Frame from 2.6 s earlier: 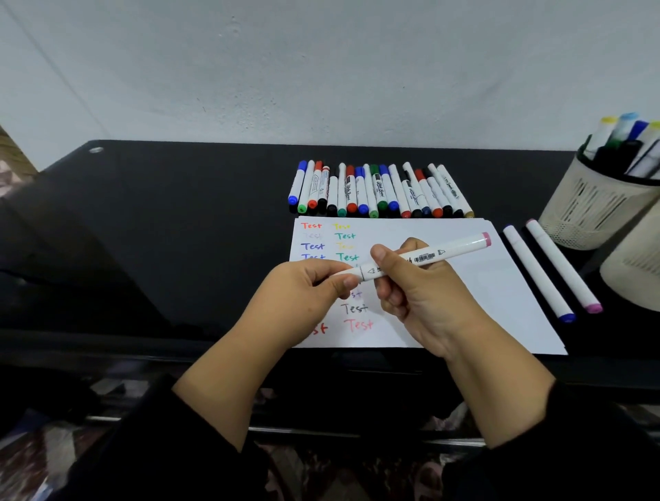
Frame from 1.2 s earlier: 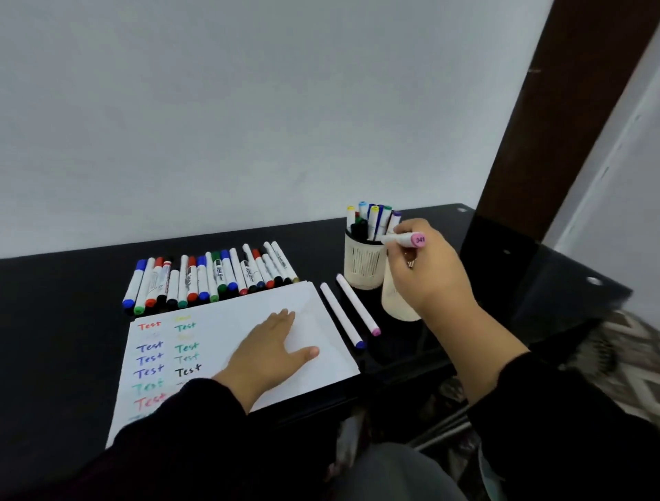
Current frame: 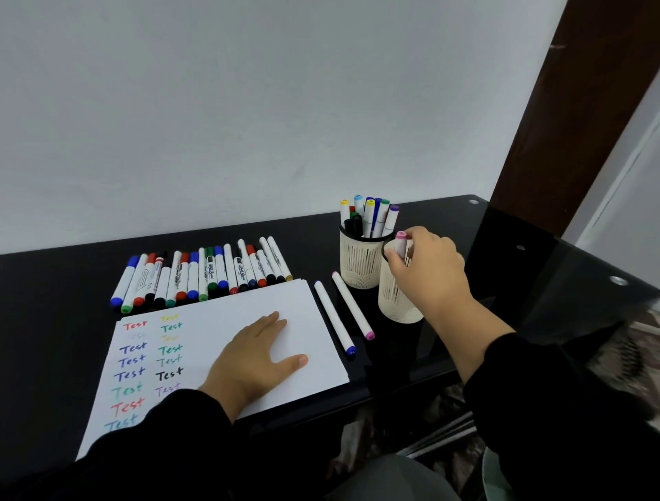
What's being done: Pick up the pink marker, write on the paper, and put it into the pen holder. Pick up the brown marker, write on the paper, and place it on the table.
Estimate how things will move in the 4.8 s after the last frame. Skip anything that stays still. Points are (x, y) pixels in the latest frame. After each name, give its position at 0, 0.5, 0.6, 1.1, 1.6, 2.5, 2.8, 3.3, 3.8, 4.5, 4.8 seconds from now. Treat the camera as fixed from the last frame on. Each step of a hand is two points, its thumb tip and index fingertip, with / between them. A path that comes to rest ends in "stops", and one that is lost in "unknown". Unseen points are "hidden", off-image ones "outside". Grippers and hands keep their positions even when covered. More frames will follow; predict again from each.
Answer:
white marker with brown ends: (279, 257) (279, 257) (279, 257) (279, 257) (277, 253) (254, 320) (245, 326) (226, 329) (244, 312) (258, 270) (238, 269)
left hand: (305, 349)/(286, 311) (302, 344)/(282, 309) (283, 343)/(265, 309) (244, 333)/(230, 294) (246, 331)/(234, 293) (189, 339)/(205, 346) (185, 355)/(200, 371) (176, 356)/(189, 383) (170, 351)/(179, 379) (159, 332)/(162, 329) (156, 323)/(155, 312)
right hand: (391, 241)/(404, 232) (341, 265)/(348, 255) (309, 268)/(316, 265) (276, 269)/(281, 264) (286, 269)/(282, 258) (290, 291)/(281, 294) (217, 325)/(222, 335) (196, 328)/(199, 345) (220, 306)/(220, 320) (220, 269)/(218, 278) (206, 272)/(208, 286)

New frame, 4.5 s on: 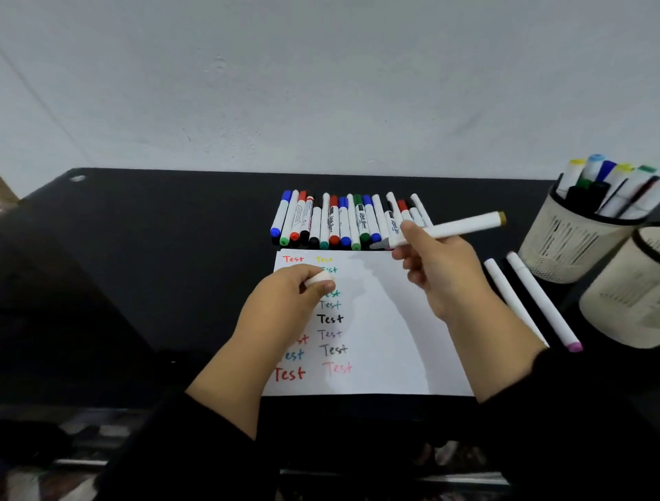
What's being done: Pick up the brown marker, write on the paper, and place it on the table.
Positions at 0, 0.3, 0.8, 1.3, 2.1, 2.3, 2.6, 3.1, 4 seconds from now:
white marker with brown ends: (439, 231) (403, 224) (400, 229) (402, 230) (410, 228) (407, 229) (402, 226) (378, 236) (359, 243)
left hand: (331, 275)/(329, 272) (324, 264)/(318, 253) (325, 262)/(316, 248) (327, 264)/(319, 253) (331, 265)/(324, 255) (332, 268)/(324, 257) (329, 264)/(327, 255) (335, 263)/(339, 260) (323, 265)/(331, 250)
right hand: (403, 221)/(397, 231) (373, 221)/(373, 237) (367, 230)/(370, 241) (370, 230)/(374, 240) (380, 228)/(385, 239) (377, 231)/(381, 240) (371, 223)/(380, 236) (340, 246)/(348, 242) (360, 235)/(361, 236)

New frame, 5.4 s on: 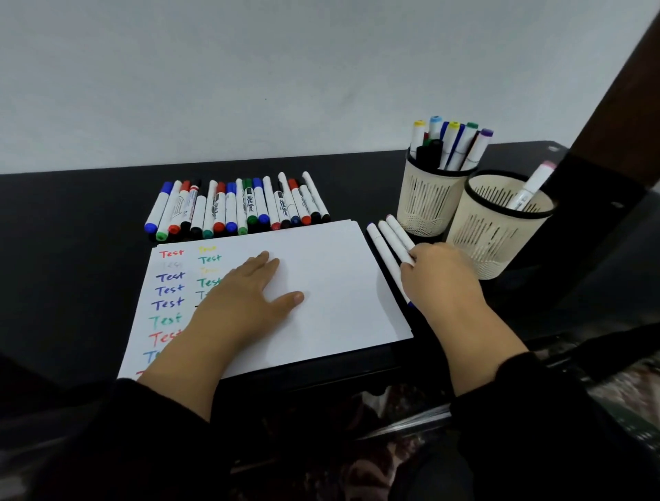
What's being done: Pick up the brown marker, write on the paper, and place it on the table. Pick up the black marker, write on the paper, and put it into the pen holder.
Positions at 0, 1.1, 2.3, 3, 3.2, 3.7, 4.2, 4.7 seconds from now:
long white marker with black ends: (316, 195) (316, 195) (294, 216) (254, 260) (253, 252) (249, 251) (246, 243) (289, 224)
left hand: (299, 285)/(276, 246) (277, 270)/(256, 229) (235, 254)/(207, 221) (199, 287)/(207, 299) (199, 282)/(210, 304) (197, 276)/(206, 299) (194, 273)/(207, 297) (181, 270)/(189, 275)
right hand: (413, 255)/(413, 256) (331, 196)/(331, 190) (327, 223)/(324, 230) (256, 239)/(248, 254) (225, 251)/(232, 263) (224, 242)/(224, 258) (216, 233)/(214, 246) (269, 212)/(265, 223)

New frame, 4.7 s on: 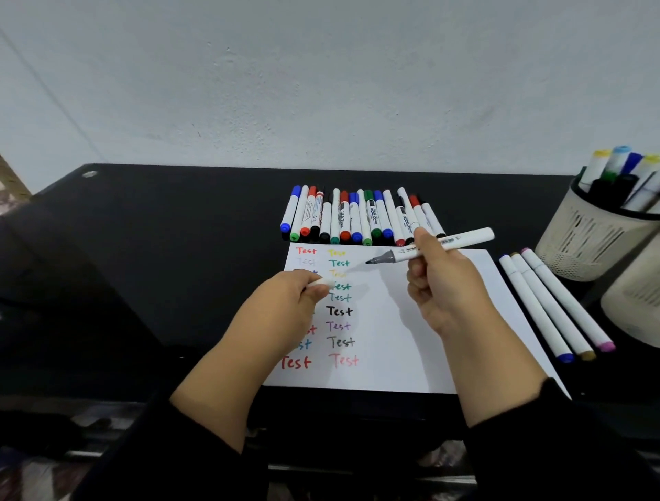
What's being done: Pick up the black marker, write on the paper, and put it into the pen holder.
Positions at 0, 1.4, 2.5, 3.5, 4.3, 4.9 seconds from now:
long white marker with black ends: (431, 246) (409, 225) (419, 223) (402, 223) (382, 234) (374, 234)
left hand: (327, 276)/(327, 280) (328, 254)/(328, 260) (330, 257)/(332, 262) (328, 249)/(331, 264) (337, 250)/(344, 255) (338, 248)/(339, 266)
right hand: (414, 231)/(410, 242) (378, 222)/(384, 232) (392, 224)/(397, 229) (372, 216)/(381, 227) (345, 238)/(361, 239) (367, 253)/(358, 219)

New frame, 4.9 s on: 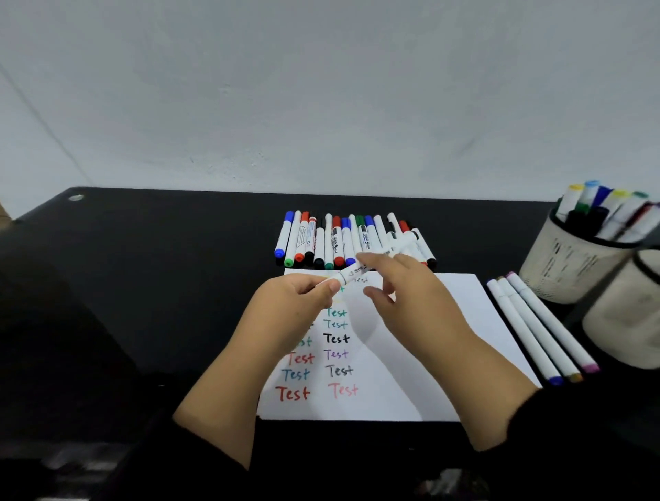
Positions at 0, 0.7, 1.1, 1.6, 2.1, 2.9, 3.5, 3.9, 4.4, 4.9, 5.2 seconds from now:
long white marker with black ends: (371, 262) (620, 253) outside outside outside outside outside outside outside outside hidden
short marker with black cap: (423, 244) (423, 244) (423, 244) (423, 244) (423, 244) (423, 244) (423, 242) (434, 225) (427, 304) (410, 314) (407, 309)
left hand: (337, 277)/(338, 295) (471, 334)/(448, 289) (484, 343)/(448, 296) (480, 342)/(448, 296) (483, 342)/(450, 296) (430, 314)/(402, 269) (410, 309)/(389, 263) (411, 309)/(389, 265) (384, 302)/(376, 283) (372, 332)/(375, 325) (365, 323)/(372, 341)
right hand: (365, 281)/(355, 247) (602, 246)/(602, 233) outside outside outside (488, 252)/(490, 241) (432, 257)/(437, 261) (443, 236)/(442, 245) (485, 288)/(476, 311) (408, 286)/(402, 309) (383, 291)/(383, 309)

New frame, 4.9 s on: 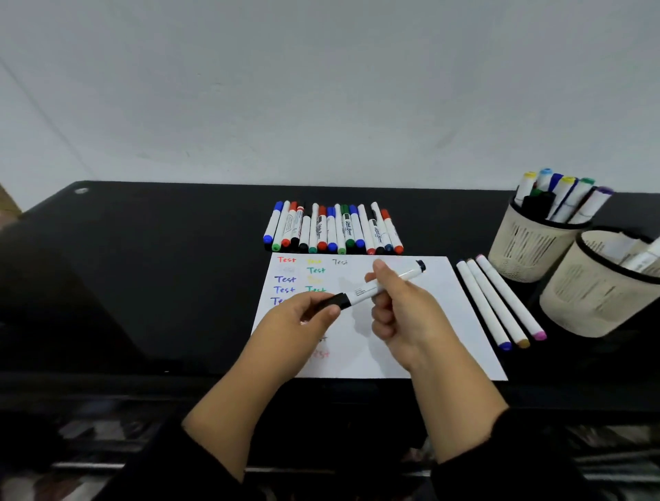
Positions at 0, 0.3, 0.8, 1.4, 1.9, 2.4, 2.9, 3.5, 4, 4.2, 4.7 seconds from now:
short marker with black cap: (374, 287) (371, 283) (360, 279) (358, 276) (350, 278) (398, 262) (396, 256) (371, 245) stops
left hand: (337, 301)/(340, 295) (332, 294)/(338, 309) (325, 291)/(332, 321) (326, 286)/(333, 310) (319, 288)/(333, 322) (302, 300)/(305, 326) (308, 276)/(309, 294) (306, 268)/(305, 269) stops
right hand: (371, 263)/(365, 282) (350, 268)/(350, 283) (340, 266)/(341, 284) (344, 262)/(342, 278) (334, 263)/(335, 278) (376, 256)/(375, 266) (378, 239)/(370, 257) (353, 238)/(355, 255) (346, 241)/(351, 257) (346, 241)/(351, 256) (353, 241)/(358, 256)

